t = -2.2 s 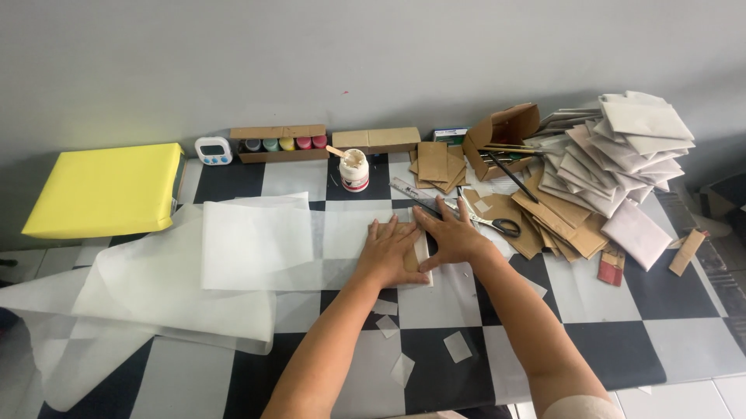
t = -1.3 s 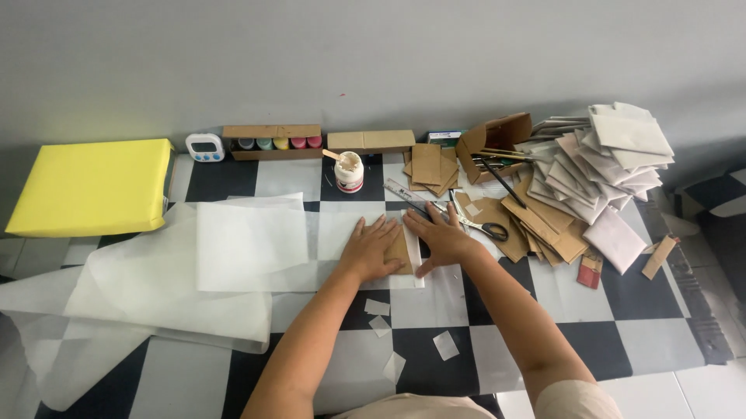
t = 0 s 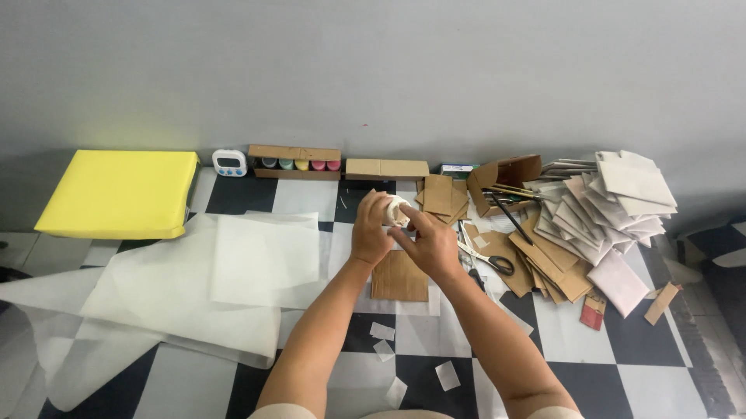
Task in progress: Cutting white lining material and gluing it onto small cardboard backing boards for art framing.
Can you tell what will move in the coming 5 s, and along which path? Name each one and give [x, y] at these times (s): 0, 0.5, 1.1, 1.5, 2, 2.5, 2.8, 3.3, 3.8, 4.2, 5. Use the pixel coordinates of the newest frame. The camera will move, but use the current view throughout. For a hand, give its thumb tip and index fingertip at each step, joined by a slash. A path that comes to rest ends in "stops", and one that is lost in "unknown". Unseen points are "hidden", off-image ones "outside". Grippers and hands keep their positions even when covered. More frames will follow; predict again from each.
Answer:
white glue jar: [395, 212] [396, 216] [403, 216] [391, 215] [403, 217] [399, 217] [385, 212] [407, 216] [399, 213] [368, 195] [367, 200]
wooden glue stick: [376, 195] [413, 216] [424, 216] [431, 215] [427, 217] [429, 226] [442, 215] [433, 225] [444, 223] [468, 227] [453, 251]
left hand: [395, 221]/[390, 200] [405, 229]/[393, 202] [408, 233]/[401, 205] [398, 231]/[388, 202] [413, 227]/[398, 202] [414, 232]/[396, 203] [396, 228]/[381, 198] [403, 228]/[405, 200] [402, 227]/[395, 197] [383, 213]/[338, 173] [415, 286]/[416, 265]
right hand: [395, 229]/[402, 207] [420, 218]/[413, 213] [405, 231]/[402, 231] [460, 207]/[457, 203] [432, 221]/[435, 216] [456, 218]/[454, 214] [472, 216]/[471, 213] [454, 229]/[454, 226] [471, 226]/[471, 226] [484, 241]/[487, 237] [467, 258]/[470, 252]

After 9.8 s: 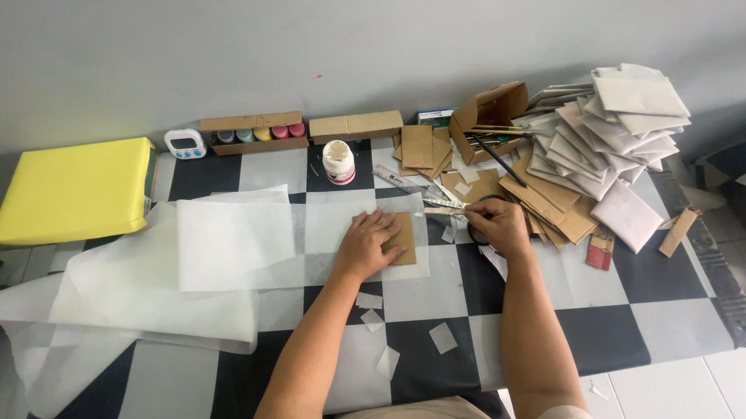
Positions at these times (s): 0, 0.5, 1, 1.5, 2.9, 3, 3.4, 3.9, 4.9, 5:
wooden glue stick: [444, 211] [438, 214] [441, 227] [439, 228] [439, 254] [438, 252] [440, 252] [445, 237] [434, 257] [434, 261]
right hand: [464, 215]/[465, 207] [458, 218]/[456, 209] [462, 231]/[460, 221] [460, 231]/[458, 223] [459, 252]/[456, 243] [457, 247]/[456, 238] [459, 248]/[457, 240] [465, 240]/[461, 231] [453, 281]/[452, 273] [452, 285]/[451, 277]

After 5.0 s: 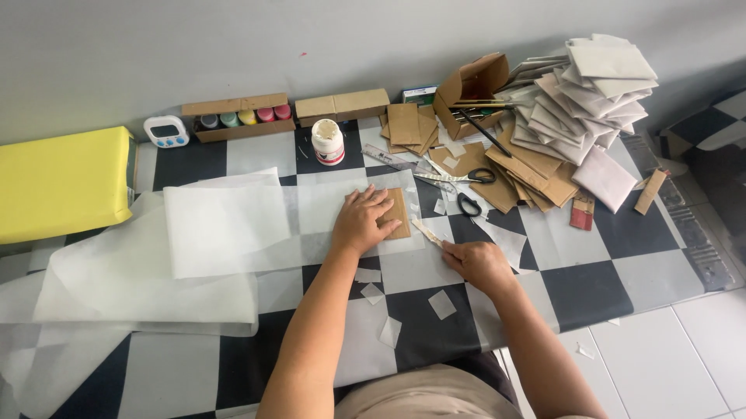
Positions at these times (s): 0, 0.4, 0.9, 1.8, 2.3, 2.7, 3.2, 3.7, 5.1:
wooden glue stick: [428, 234] [440, 235] [441, 212] [430, 218] [438, 219] [430, 196] [428, 209] [430, 200] [418, 201]
right hand: [447, 256]/[445, 249] [461, 247]/[457, 237] [464, 225]/[460, 217] [453, 226]/[449, 216] [460, 226]/[457, 217] [447, 210]/[445, 202] [450, 225]/[446, 219] [438, 224]/[439, 215] [429, 220]/[430, 226]

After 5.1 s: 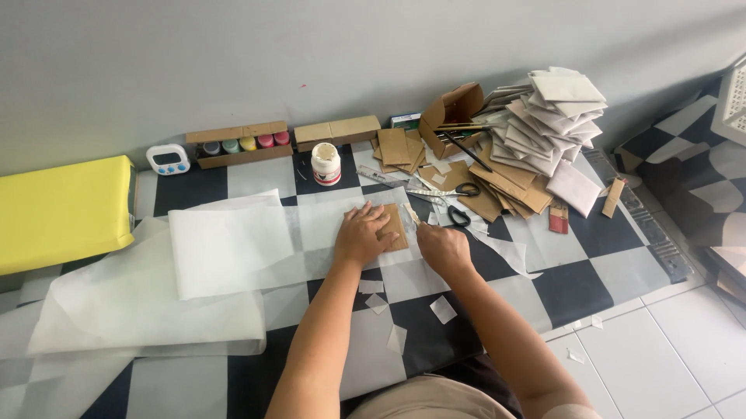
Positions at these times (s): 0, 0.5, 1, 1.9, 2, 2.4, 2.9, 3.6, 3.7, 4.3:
wooden glue stick: [413, 215] [423, 248] [409, 215] [435, 234] [440, 231] [436, 234] [429, 218] [423, 211] [414, 212] [420, 216]
right hand: [425, 232]/[425, 238] [442, 273]/[439, 272] [423, 231]/[423, 233] [459, 236]/[454, 239] [462, 235]/[459, 239] [460, 237]/[457, 239] [449, 225]/[446, 221] [442, 222]/[436, 218] [438, 226]/[429, 224] [436, 225]/[440, 217]

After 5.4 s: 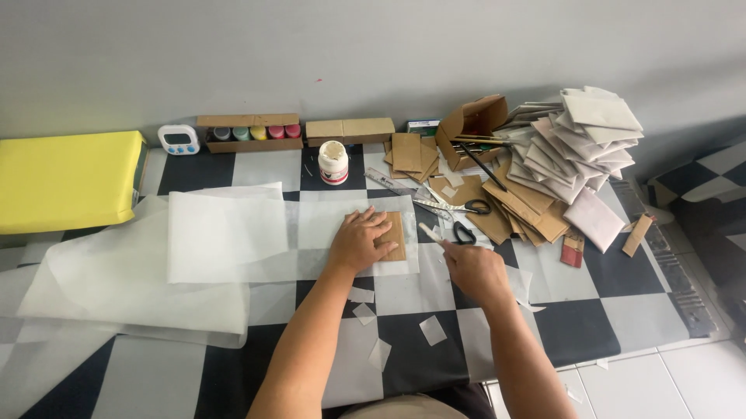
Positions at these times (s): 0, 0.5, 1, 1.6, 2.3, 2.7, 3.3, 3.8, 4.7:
wooden glue stick: [431, 234] [426, 223] [417, 205] [339, 141] [357, 152] stops
clear plastic ruler: [392, 184] [392, 184] [392, 184] [392, 184] [392, 184] [418, 192] [406, 169] [461, 198] [450, 232]
black-handled scissors: [450, 208] [450, 208] [450, 208] [450, 208] [439, 192] [466, 194] [489, 196] stops
left hand: [394, 244]/[392, 223] [393, 244]/[392, 223] [394, 245]/[392, 224] [392, 243]/[390, 223] [394, 243]/[392, 224] [393, 244]/[391, 226] [394, 244]/[390, 225] [392, 247]/[391, 227] [396, 265]/[398, 224]
right hand: [450, 251]/[447, 252] [444, 243]/[439, 235] [435, 220]/[434, 213] [352, 144]/[348, 142] [437, 211]/[440, 199] [460, 218]/[462, 206] [427, 190]/[424, 179] [471, 217]/[480, 185] [468, 241]/[466, 228]

